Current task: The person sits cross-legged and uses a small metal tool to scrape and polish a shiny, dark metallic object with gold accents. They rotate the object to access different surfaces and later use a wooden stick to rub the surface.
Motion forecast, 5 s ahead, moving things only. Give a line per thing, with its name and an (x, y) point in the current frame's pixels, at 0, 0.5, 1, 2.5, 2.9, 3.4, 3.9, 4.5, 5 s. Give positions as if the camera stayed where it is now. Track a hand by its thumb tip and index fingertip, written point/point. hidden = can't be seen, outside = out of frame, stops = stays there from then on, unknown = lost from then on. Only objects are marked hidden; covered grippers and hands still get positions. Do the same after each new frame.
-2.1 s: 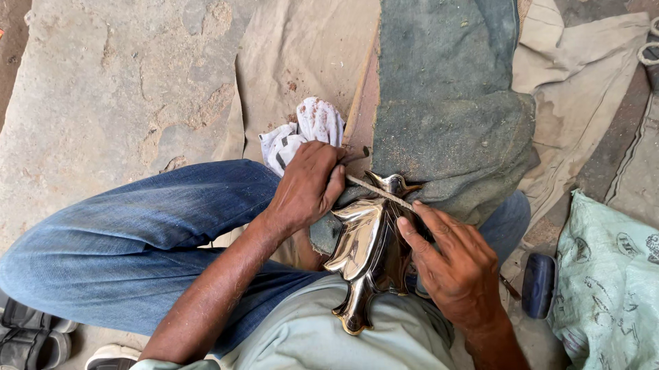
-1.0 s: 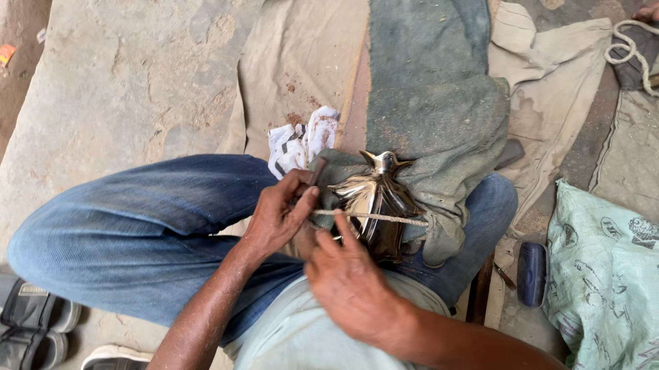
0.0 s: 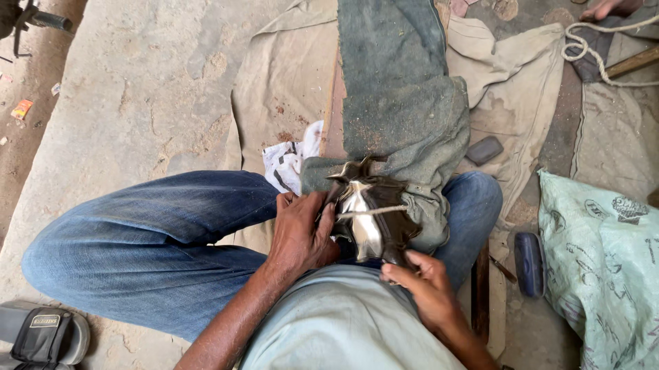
shiny dark metal ornament with gold accents: (373, 216) (357, 209) (357, 182) (378, 181) stops
small metal chisel: (307, 175) (309, 173) (323, 144) (385, 114) (377, 69) (406, 80) (405, 76) (410, 83) (415, 90)
wooden stick: (481, 291) (481, 291) (481, 291) (481, 291) (482, 272) (505, 251) (526, 75) (477, 98) (502, 103)
left hand: (331, 208)/(327, 203) (320, 161)/(322, 152) (333, 158)/(339, 160) (389, 127)/(391, 121) (384, 83)/(391, 70) (400, 103)/(407, 62) (403, 100)/(408, 60) (399, 115)/(401, 86) (403, 108)/(416, 76)
right hand: (385, 268)/(381, 262) (366, 252)/(353, 259) (368, 235)/(352, 239) (459, 238)/(450, 232) (466, 268)/(488, 264) (484, 250)/(489, 246) (524, 127)/(544, 96) (548, 120)/(538, 67) (543, 128)/(559, 78)

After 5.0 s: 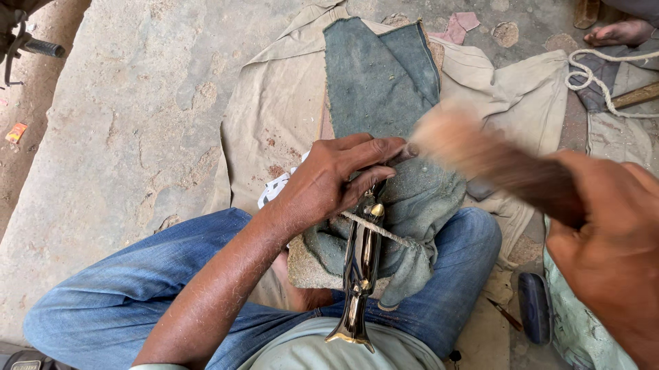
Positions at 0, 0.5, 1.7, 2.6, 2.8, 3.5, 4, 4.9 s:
small metal chisel: (402, 156) (391, 152) (389, 159) (390, 159) (387, 155) (390, 160) (381, 135) (389, 153)
wooden stick: (499, 166) (546, 140) (505, 138) (484, 148) (483, 139) (478, 168) (600, 119) (560, 109)
left hand: (390, 174)/(403, 142) (388, 177)/(396, 139) (386, 181)/(389, 145) (389, 182)/(391, 143) (384, 182)/(384, 144) (389, 182)/(391, 143) (387, 165)/(388, 125) (386, 173)/(388, 144)
right hand: (545, 201)/(562, 151) (540, 203)/(561, 155) (536, 193)/(548, 147) (534, 188)/(538, 160) (533, 183)/(540, 149) (540, 210)/(532, 172) (530, 181)/(548, 151) (543, 179)/(554, 128)

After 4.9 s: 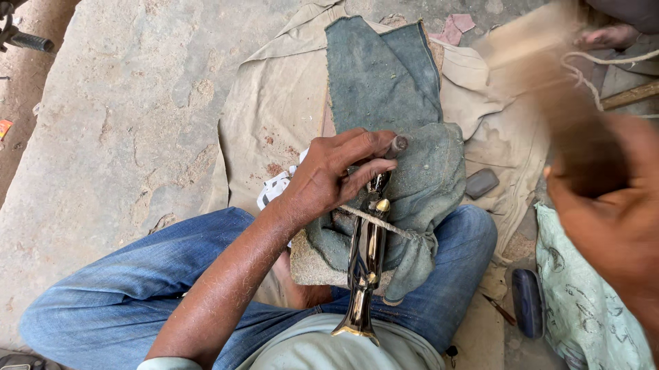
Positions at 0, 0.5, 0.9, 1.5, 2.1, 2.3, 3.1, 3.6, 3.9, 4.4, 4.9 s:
shiny dark metal ornament with gold accents: (367, 252) (367, 252) (346, 243) (370, 237) (392, 234) (391, 233) (341, 248) (357, 247) stops
small metal chisel: (394, 150) (330, 228) hidden hidden hidden hidden hidden hidden (310, 224) (349, 125) (382, 134)
wooden stick: (561, 108) (490, 266) (425, 303) hidden hidden hidden hidden hidden hidden hidden (473, 272)
left hand: (391, 170)/(394, 141) (346, 240)/(347, 225) (326, 269)/(329, 237) (358, 262)/(357, 244) (346, 277)/(355, 254) (337, 274)/(349, 245) (330, 298)/(317, 205) (344, 292)/(348, 203) (320, 262)/(331, 205) (363, 147)/(366, 124) (381, 159)/(386, 121)
right hand: (545, 175)/(555, 127) (466, 277)/(489, 252) (367, 321)/(358, 305) (398, 313)/(384, 288) (419, 306)/(418, 274) (424, 292)/(423, 260) (351, 316)/(340, 293) (349, 326)/(345, 288) (366, 350)/(368, 310) (412, 218)/(414, 200) (450, 289)/(462, 259)

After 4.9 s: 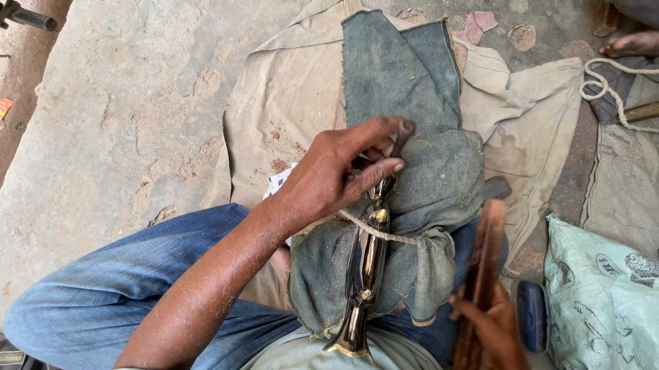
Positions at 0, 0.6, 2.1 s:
small metal chisel: (399, 142) (406, 157) (391, 156)
wooden stick: (480, 283) (496, 132) (496, 153)
left hand: (397, 169)/(405, 128) (399, 179)/(408, 143) (395, 180)/(396, 144)
right hand: (455, 300)/(469, 270) (519, 205)/(536, 171) (551, 212)/(562, 173)

